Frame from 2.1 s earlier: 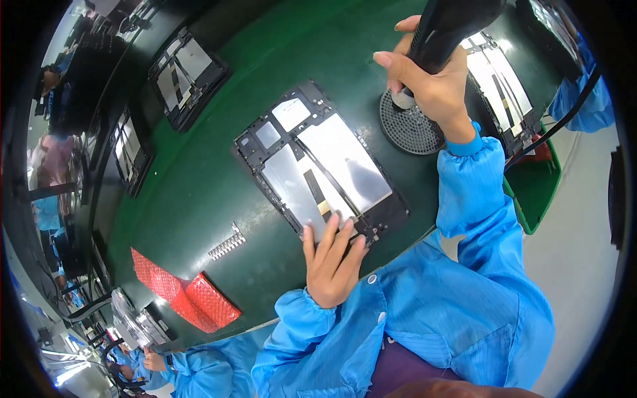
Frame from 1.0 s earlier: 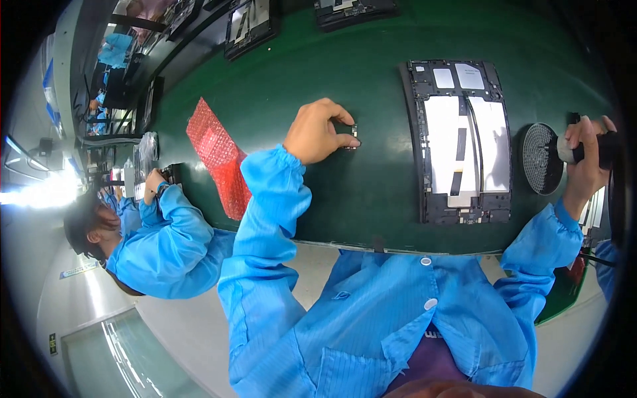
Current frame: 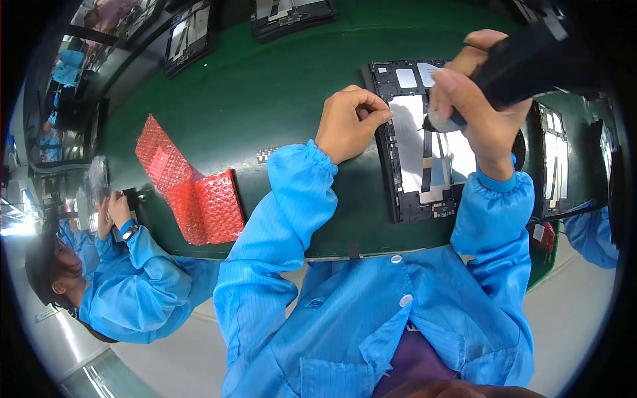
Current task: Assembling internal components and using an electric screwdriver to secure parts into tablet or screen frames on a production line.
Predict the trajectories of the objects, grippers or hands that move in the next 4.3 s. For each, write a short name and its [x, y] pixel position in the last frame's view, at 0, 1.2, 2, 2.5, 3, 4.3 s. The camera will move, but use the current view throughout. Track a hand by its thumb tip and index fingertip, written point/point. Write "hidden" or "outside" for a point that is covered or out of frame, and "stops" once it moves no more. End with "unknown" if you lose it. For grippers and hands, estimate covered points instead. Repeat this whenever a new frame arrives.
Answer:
black electric screwdriver: [513, 70] [438, 46] [568, 120] [555, 112] [572, 121] [488, 75]
black tablet frame with silver panels: [423, 141] [423, 141] [433, 138] [437, 141] [451, 149] outside
left hand: [387, 115]/[384, 111] [383, 115]/[380, 114] [379, 125]/[363, 65] [376, 128]/[362, 70] [391, 117]/[379, 81] [379, 108]/[377, 88]
right hand: [443, 74]/[463, 27] [364, 80]/[379, 45] [529, 104]/[545, 93] [521, 98]/[533, 89] [533, 101]/[550, 90] [401, 99]/[420, 65]

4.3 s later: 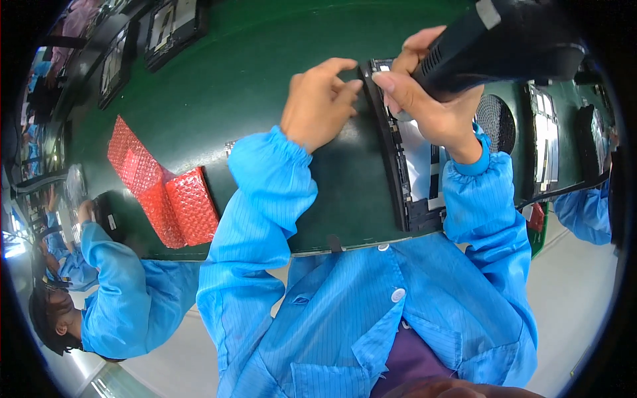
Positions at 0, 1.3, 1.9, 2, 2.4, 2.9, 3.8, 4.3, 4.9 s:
black electric screwdriver: [483, 50] [543, 226] [569, 134] [565, 112] [574, 119] [564, 110] [550, 98] [560, 106] [544, 122]
black tablet frame with silver panels: [174, 28] [160, 22] [148, 30] [139, 36] [240, 46] [409, 123] [407, 110] [406, 105] [406, 115]
strip of small metal brackets: [230, 148] [230, 148] [230, 148] [230, 148] [230, 148] [230, 148] [230, 148] [230, 148] [267, 138]
left hand: [355, 87]/[353, 65] [150, 62]/[151, 48] [131, 65]/[124, 47] [108, 66]/[99, 54] [190, 77]/[168, 53] [372, 213]/[387, 177] unknown
right hand: [380, 76]/[401, 36] [528, 274]/[542, 201] [499, 201]/[541, 87] [470, 127]/[520, 69] [517, 95]/[544, 76] [546, 99]/[559, 95] [526, 78]/[535, 77] [534, 88]/[539, 78] [533, 109]/[526, 99]

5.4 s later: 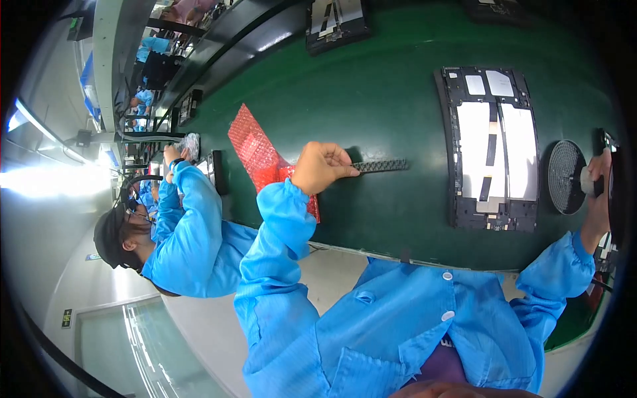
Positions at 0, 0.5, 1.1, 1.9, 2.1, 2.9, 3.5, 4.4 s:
black electric screwdriver: [609, 184] hidden hidden [495, 42] [493, 43] [485, 50] hidden hidden
black tablet frame with silver panels: [490, 149] [490, 149] [490, 149] [490, 149] [490, 149] [490, 149] [494, 150] [499, 162]
strip of small metal brackets: [380, 166] [390, 154] [394, 154] [400, 153] stops
left hand: [354, 170]/[347, 163] [363, 162]/[355, 157] [456, 121]/[454, 118] [456, 122]/[444, 106] [456, 121]/[445, 107] [456, 118]/[446, 107] [448, 127]/[439, 69] [448, 113]/[441, 80]

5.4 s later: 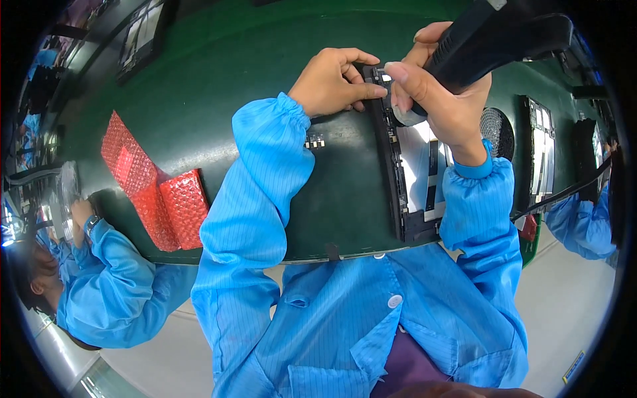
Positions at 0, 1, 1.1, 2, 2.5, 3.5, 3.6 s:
black electric screwdriver: [483, 48] [570, 134] [572, 134] [459, 97] [480, 72] [550, 103] [550, 103]
black tablet frame with silver panels: [418, 154] [424, 148] [422, 125] outside stops
black tablet frame with silver panels: outside outside outside outside outside [449, 114] [449, 114]
left hand: [381, 94]/[374, 68] [419, 236]/[433, 220] [411, 204]/[423, 187] [210, 19]/outside [156, 28]/[157, 0] [410, 204]/[424, 163] [411, 204]/[425, 163]
right hand: [394, 69]/[415, 33] [550, 115]/[560, 88] [542, 112]/[555, 86] [433, 120]/[450, 80] [459, 102]/[485, 65] [525, 87]/[539, 80] [525, 88]/[539, 81]

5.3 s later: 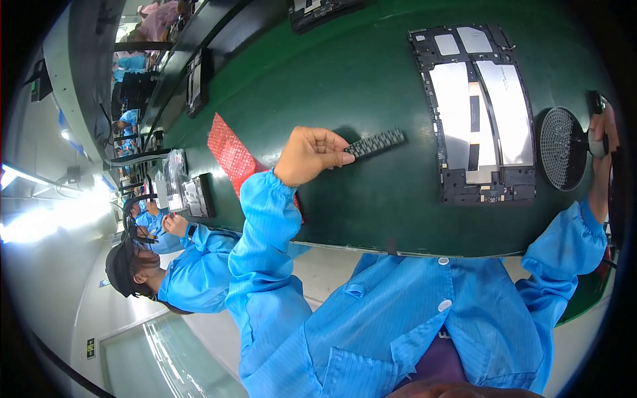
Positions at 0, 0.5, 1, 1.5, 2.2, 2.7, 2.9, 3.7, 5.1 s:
black tablet frame with silver panels: [476, 117] [476, 117] [476, 117] [476, 117] [489, 158] [488, 157] [489, 156] [498, 148] [505, 155]
left hand: [350, 158]/[345, 152] [351, 137]/[344, 131] [435, 88]/[433, 81] [438, 86]/[408, 24] [467, 119]/[447, 50] [468, 118]/[449, 49] [469, 116]/[448, 48] [455, 120]/[446, 49] [451, 92]/[449, 57]

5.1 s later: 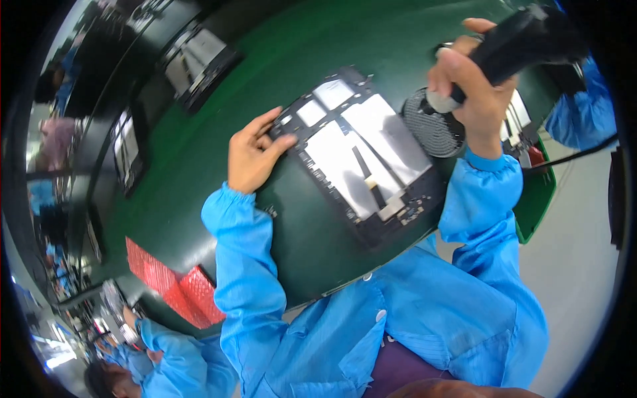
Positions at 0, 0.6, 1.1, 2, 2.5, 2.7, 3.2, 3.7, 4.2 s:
black electric screwdriver: [508, 50] [310, 62] [309, 63] [309, 72] [284, 114] [315, 80] [379, 79] [370, 91] [343, 92]
black tablet frame with silver panels: [358, 157] [348, 173] [348, 173] [347, 177] [347, 177] [342, 165] [220, 50] [188, 49] [188, 49]
black tablet frame with silver panels: [199, 65] [199, 65] [199, 65] [199, 65] [199, 65] [199, 65] [199, 65] [150, 104] [119, 138]
left hand: [292, 139]/[279, 111] [303, 133]/[288, 108] [305, 132]/[291, 107] [240, 137]/[228, 119] [305, 220]/[303, 206] [397, 248]/[397, 227] [250, 85]/[239, 77] [161, 150]/[155, 128] [102, 188]/[93, 176]
right hand: [444, 56]/[454, 17] [262, 125]/[256, 80] [266, 125]/[262, 82] [262, 145]/[254, 98] [263, 156]/[263, 121] [253, 115]/[261, 65] [373, 110]/[337, 77] [327, 144]/[335, 103] [320, 138]/[336, 104]

